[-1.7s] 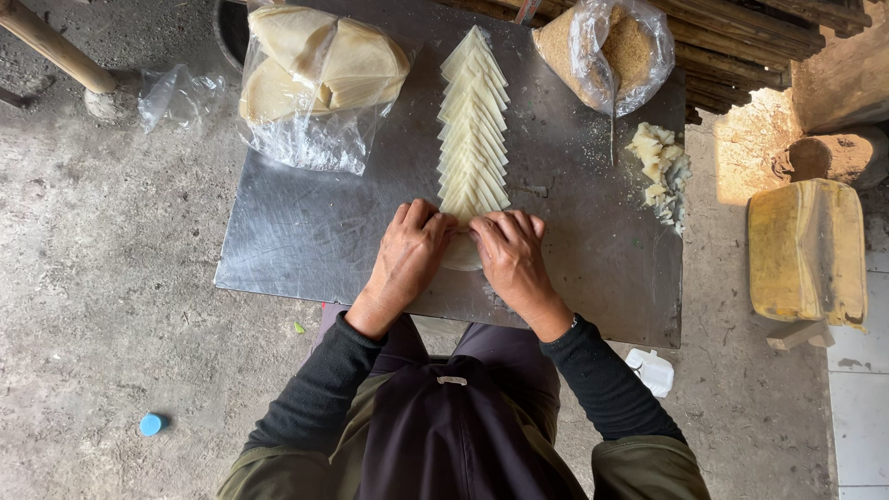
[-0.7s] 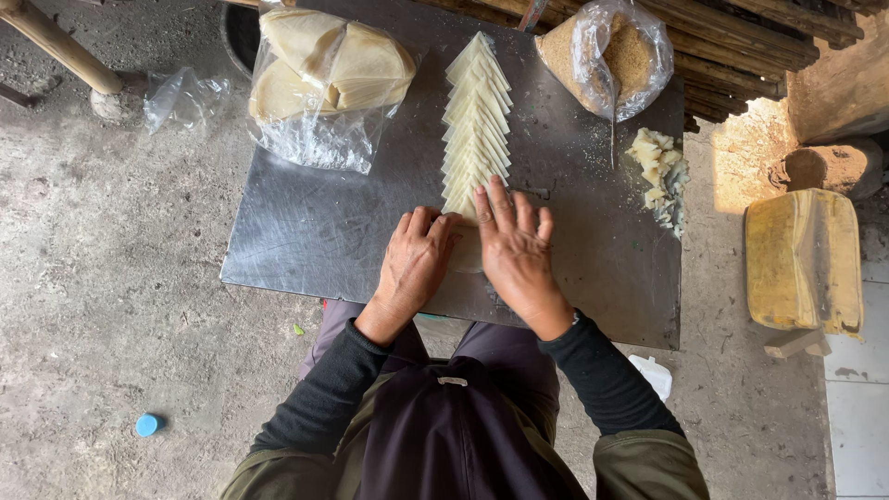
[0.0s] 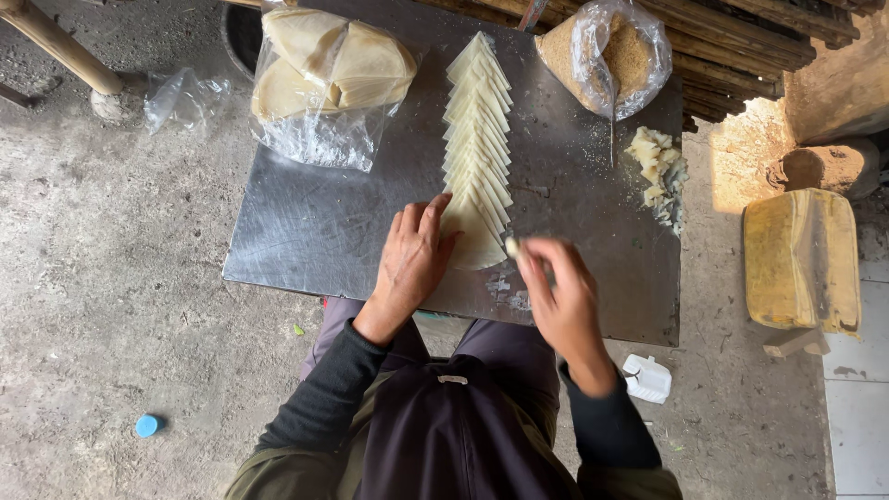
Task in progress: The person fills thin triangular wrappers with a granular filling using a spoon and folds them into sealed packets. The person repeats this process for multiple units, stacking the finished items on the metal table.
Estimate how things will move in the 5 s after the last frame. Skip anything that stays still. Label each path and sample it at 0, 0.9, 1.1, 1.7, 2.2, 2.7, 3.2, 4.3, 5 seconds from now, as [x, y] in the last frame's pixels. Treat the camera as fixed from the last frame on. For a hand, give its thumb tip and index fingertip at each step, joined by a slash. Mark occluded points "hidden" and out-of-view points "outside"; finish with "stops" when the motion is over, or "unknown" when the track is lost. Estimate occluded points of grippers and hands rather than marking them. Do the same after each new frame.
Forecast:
metal spoon: [613, 118] [613, 118] [613, 118] [647, 84] [656, 84] [659, 128] [525, 237] [590, 203] [613, 110]
left hand: [455, 234]/[445, 194] [447, 253]/[433, 243] [449, 251]/[435, 248] [448, 247]/[432, 235] [446, 246]/[432, 239] [443, 245]/[430, 239] [436, 241]/[425, 238] [439, 238]/[429, 234] [439, 244]/[435, 233]
right hand: [522, 263]/[523, 251] [548, 331]/[542, 301] [604, 196]/[618, 151] [646, 87]/[657, 70] [678, 82]/[666, 82] [698, 140]/[682, 137] [558, 250]/[544, 241] [626, 232]/[620, 219] [600, 166]/[622, 129]

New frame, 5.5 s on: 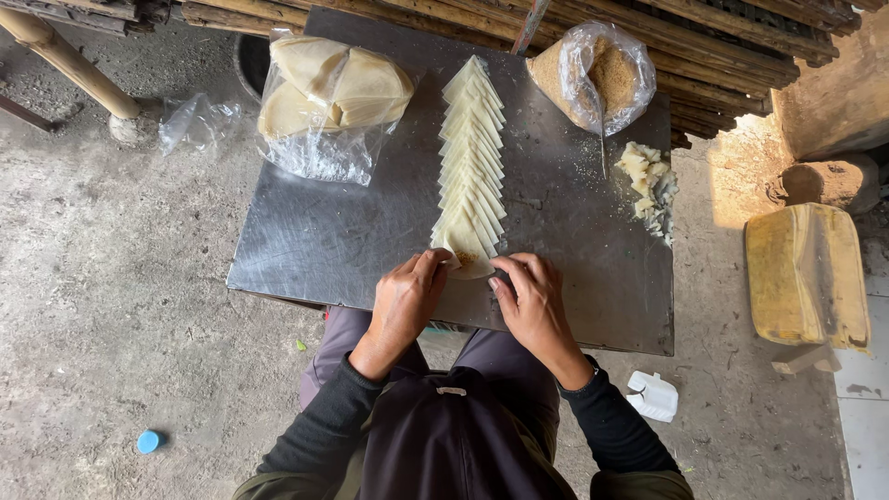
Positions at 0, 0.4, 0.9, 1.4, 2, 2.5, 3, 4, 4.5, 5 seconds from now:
left hand: [447, 267]/[445, 255] [448, 266]/[446, 257] [448, 268]/[450, 257] [450, 269]/[451, 257] [455, 284]/[457, 265] [456, 274]/[459, 257] [450, 275]/[450, 265] [451, 269]/[447, 265] [450, 273]/[451, 265] [455, 268]/[449, 260]
right hand: [493, 281]/[494, 260] [491, 281]/[497, 267] [489, 269]/[489, 262] [472, 271]/[475, 254] [474, 289]/[468, 271] [474, 271]/[469, 260] [472, 275]/[472, 269] [472, 282]/[472, 265] [468, 280]/[470, 272] [467, 273]/[466, 263]

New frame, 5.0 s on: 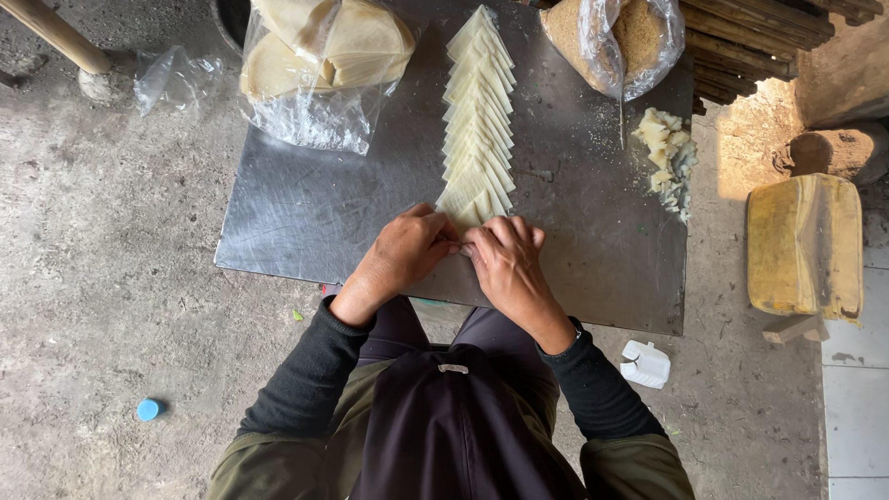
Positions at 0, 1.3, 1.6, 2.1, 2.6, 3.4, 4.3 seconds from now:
thin triangular wrapper: [461, 236] [462, 232] [465, 229] [459, 220] [476, 200] [455, 303] hidden
left hand: [455, 245]/[449, 237] [448, 232]/[447, 223] [453, 230]/[451, 222] [445, 231]/[442, 200] [450, 231]/[443, 211] [442, 225]/[434, 224] [444, 230]/[438, 218]
right hand: [467, 250]/[467, 240] [478, 246]/[473, 221] [474, 239]/[473, 226] [465, 229]/[477, 184] [475, 210]/[482, 182] [463, 302]/[466, 296] [602, 134]/[623, 106]

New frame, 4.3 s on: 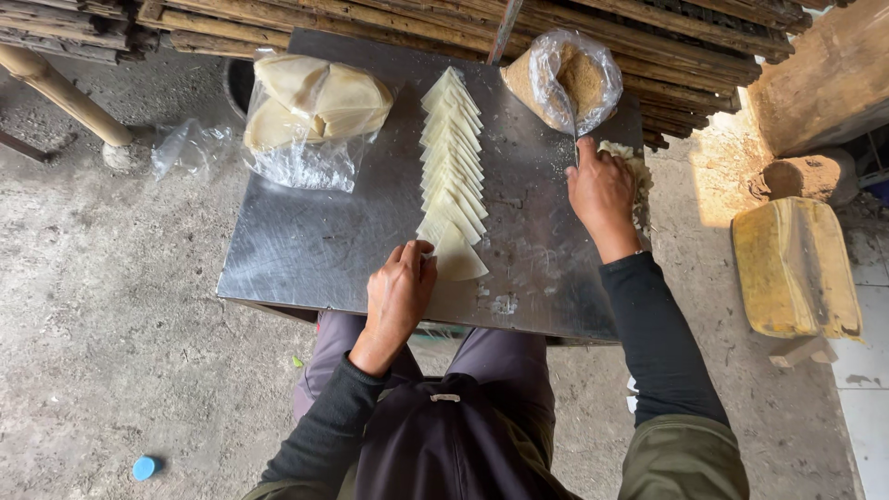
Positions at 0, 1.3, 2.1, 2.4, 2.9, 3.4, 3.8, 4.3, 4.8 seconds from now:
metal spoon: [575, 125] [618, 106] [514, 240] [493, 257] [486, 267] [570, 174] [557, 139] stops
right hand: [570, 167]/[586, 141] [641, 108]/[632, 104] [559, 250]/[549, 243] [539, 279]/[529, 268] [530, 294]/[524, 283] [606, 225]/[604, 206] [568, 181]/[582, 146] [484, 281]/[485, 266] [467, 270]/[463, 260]

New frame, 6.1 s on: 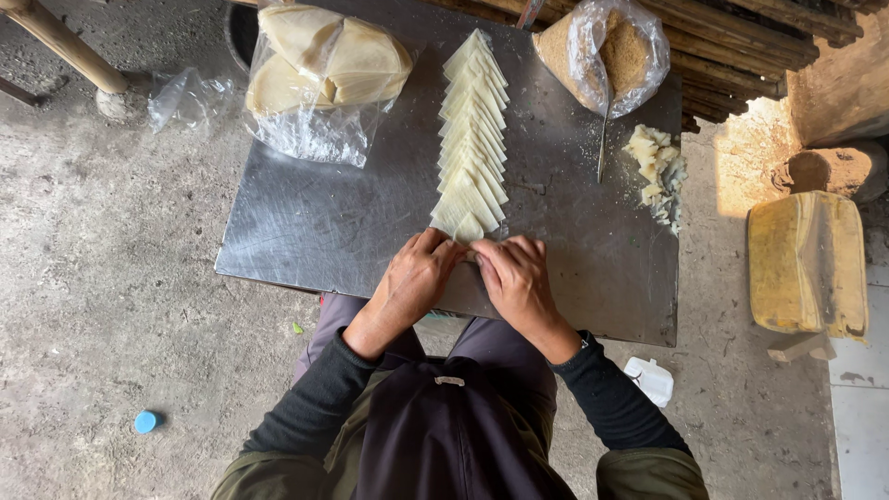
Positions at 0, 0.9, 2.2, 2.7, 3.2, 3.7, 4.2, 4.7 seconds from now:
thin triangular wrapper: [467, 246] [469, 242] [470, 231] [469, 224] [475, 210] [514, 299] hidden hidden
left hand: [459, 257]/[456, 246] [459, 251]/[451, 245] [465, 238]/[458, 230] [452, 234]/[459, 217] [453, 237]/[456, 220] [452, 235]/[447, 218] [443, 232]/[434, 218] [439, 229]/[434, 218]
right hand: [480, 259]/[476, 245] [473, 260]/[476, 243] [480, 234]/[478, 223] [493, 239]/[482, 201] [481, 224]/[482, 200] [522, 303]/[513, 300] [461, 304]/[465, 292] [535, 367]/[518, 341]

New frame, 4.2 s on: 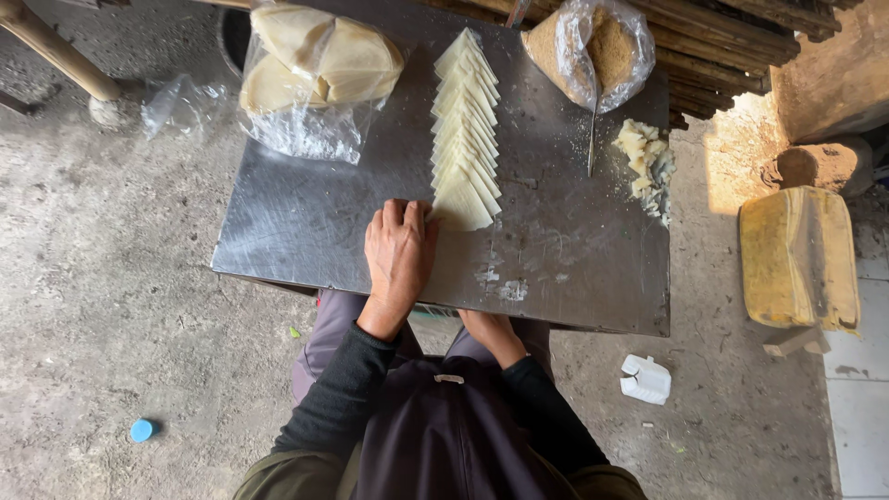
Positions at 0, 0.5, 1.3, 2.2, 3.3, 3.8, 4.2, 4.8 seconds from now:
metal spoon: [593, 125] [593, 125] [611, 99] [638, 101] [496, 223] [501, 217] [605, 152] [598, 97]
right hand: [455, 298]/[459, 287] [526, 353]/[509, 328] [612, 120]/[621, 100] [680, 122]/[670, 113] [534, 239]/[522, 227] [542, 227]/[529, 217] [656, 170]/[649, 165] [624, 115]/[653, 84]

